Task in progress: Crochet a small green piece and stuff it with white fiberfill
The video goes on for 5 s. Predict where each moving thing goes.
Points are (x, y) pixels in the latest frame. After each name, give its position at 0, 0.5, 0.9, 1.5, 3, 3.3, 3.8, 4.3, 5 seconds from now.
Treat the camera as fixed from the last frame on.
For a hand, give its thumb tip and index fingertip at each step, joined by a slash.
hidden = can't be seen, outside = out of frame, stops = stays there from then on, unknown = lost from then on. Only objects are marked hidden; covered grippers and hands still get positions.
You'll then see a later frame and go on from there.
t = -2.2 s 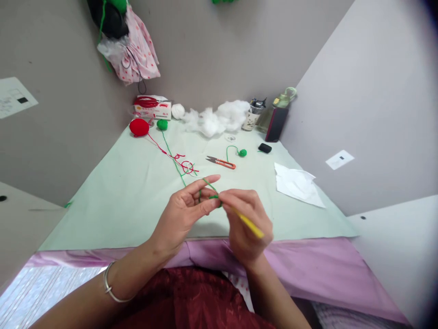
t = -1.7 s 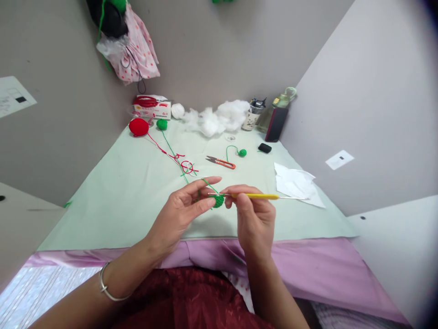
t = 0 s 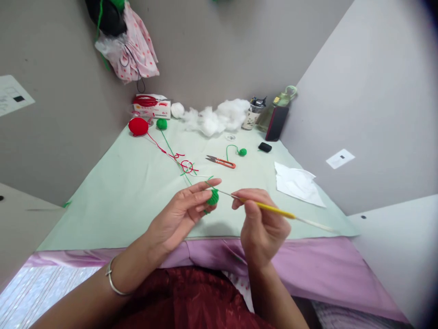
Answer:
yellow-handled crochet hook: (271, 209) (262, 191) (270, 207) (272, 208) (238, 233) (261, 202) (256, 214) (266, 211) (271, 212)
small green crochet piece: (213, 196) (219, 202) (214, 199) (215, 197) (217, 198) (221, 205) (218, 200) (222, 204) (221, 204)
left hand: (217, 192)/(222, 183) (219, 200)/(221, 182) (215, 200)/(219, 183) (219, 193)/(219, 177) (224, 195)/(223, 176) (225, 199)/(224, 179) (225, 200)/(222, 180) (226, 204)/(223, 179) (226, 204)/(222, 178)
right hand: (242, 199)/(233, 194) (251, 190)/(238, 194) (245, 202)/(232, 199) (250, 201)/(240, 197) (227, 205)/(220, 200) (239, 196)/(230, 198) (232, 203)/(221, 198) (243, 201)/(233, 198) (246, 203)/(235, 204)

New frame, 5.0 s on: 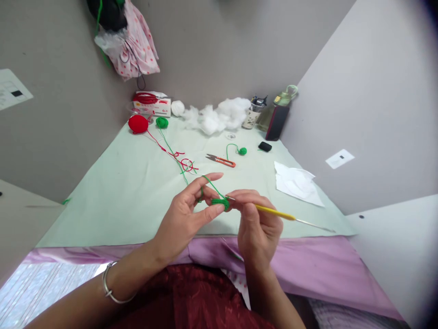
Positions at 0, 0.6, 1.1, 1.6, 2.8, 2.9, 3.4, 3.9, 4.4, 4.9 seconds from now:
yellow-handled crochet hook: (272, 211) (278, 217) (278, 225) (239, 251) (268, 195) (268, 194) (268, 222) (279, 211) (270, 198) (267, 202)
small green crochet piece: (222, 203) (221, 201) (217, 200) (220, 202) (221, 201) (220, 201) (213, 201) (217, 202) (217, 211) (220, 203)
left hand: (226, 203)/(223, 177) (222, 199)/(222, 177) (217, 201)/(221, 182) (226, 200)/(225, 180) (220, 199)/(223, 181) (218, 199)/(221, 181) (213, 202)/(219, 183) (220, 199)/(221, 178) (224, 207)/(226, 182) (220, 200)/(223, 182)
right hand: (246, 202)/(236, 203) (253, 208)/(240, 206) (245, 212)/(234, 210) (228, 214)/(218, 208) (247, 192)/(235, 194) (249, 191)/(236, 195) (239, 210)/(226, 208) (249, 202)/(236, 203) (251, 197)/(240, 202) (243, 198)/(234, 199)

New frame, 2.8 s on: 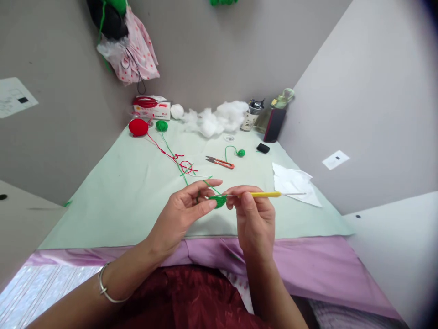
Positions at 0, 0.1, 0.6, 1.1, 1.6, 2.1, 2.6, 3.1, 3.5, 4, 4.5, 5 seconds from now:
yellow-handled crochet hook: (263, 195) (262, 193) (263, 219) (272, 209) (264, 197) (262, 201) (263, 220) (256, 205) (270, 204) (260, 194) (253, 235) (260, 205)
small green crochet piece: (219, 201) (217, 201) (211, 201) (215, 201) (215, 211) (217, 203) (211, 200) (216, 200) (214, 197) (216, 202) (211, 199) (217, 204)
right hand: (243, 192)/(232, 194) (245, 191)/(233, 195) (235, 209)/(223, 207) (245, 202)/(233, 202) (247, 196)/(236, 201) (239, 197)/(231, 199) (232, 209)/(221, 204) (232, 199)/(222, 198) (243, 200)/(232, 197) (243, 192)/(232, 196) (226, 215)/(217, 209) (239, 200)/(228, 201)

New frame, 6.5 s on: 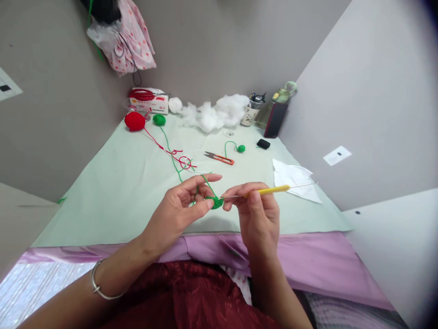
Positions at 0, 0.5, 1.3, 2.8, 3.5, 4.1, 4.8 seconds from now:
yellow-handled crochet hook: (268, 191) (264, 191) (262, 202) (270, 210) (271, 212) (264, 192) (269, 205)
left hand: (214, 199)/(221, 178) (216, 199)/(220, 176) (219, 199)/(222, 180) (217, 199)/(215, 172) (220, 199)/(209, 166) (217, 198)/(213, 169) (218, 197)/(216, 175)
right hand: (252, 191)/(239, 196) (249, 190)/(237, 196) (239, 196)/(229, 196) (246, 200)/(233, 197) (245, 201)/(233, 198) (247, 190)/(235, 194) (238, 202)/(227, 199)

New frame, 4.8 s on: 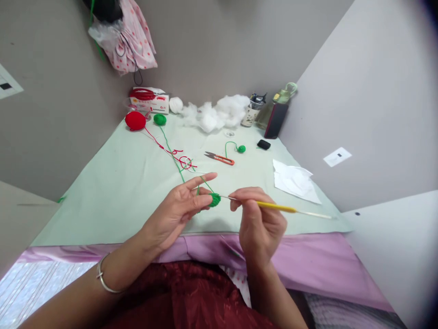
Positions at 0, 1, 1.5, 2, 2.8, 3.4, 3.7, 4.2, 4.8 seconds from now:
yellow-handled crochet hook: (271, 206) (263, 193) (263, 215) (254, 235) (262, 191) (269, 194) (232, 246) (257, 213) (264, 195)
small green crochet piece: (214, 199) (220, 200) (213, 200) (220, 208) (218, 209) (218, 204) (217, 202) (222, 203) (222, 206)
left hand: (220, 197)/(217, 175) (219, 201)/(222, 181) (215, 201)/(220, 181) (222, 198)/(221, 177) (225, 205)/(228, 181) (218, 203)/(222, 182) (222, 203)/(218, 176) (223, 200)/(222, 177) (224, 206)/(226, 184)
right hand: (239, 202)/(229, 200) (241, 191)/(230, 193) (234, 207)/(224, 204) (232, 210)/(221, 204) (250, 191)/(240, 198) (251, 193)/(239, 197) (224, 214)/(215, 209) (228, 203)/(220, 198) (241, 193)/(231, 195)

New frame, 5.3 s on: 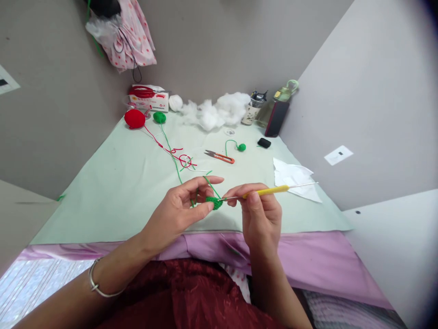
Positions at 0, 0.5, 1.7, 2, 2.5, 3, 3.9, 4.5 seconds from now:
yellow-handled crochet hook: (267, 191) (234, 247) (271, 200) (266, 201) (272, 198) (273, 200) (274, 217) (248, 240)
left hand: (217, 202)/(223, 181) (221, 199)/(222, 176) (214, 197)/(222, 180) (217, 202)/(220, 176) (213, 199)/(218, 195) (215, 199)/(221, 193) (215, 200)/(217, 175) (216, 201)/(213, 172)
right hand: (250, 191)/(236, 196) (223, 213)/(215, 208) (253, 196)/(240, 195) (250, 195)/(237, 194) (255, 194)/(242, 197) (254, 196)/(240, 197) (247, 207)/(232, 204) (221, 215)/(213, 205)

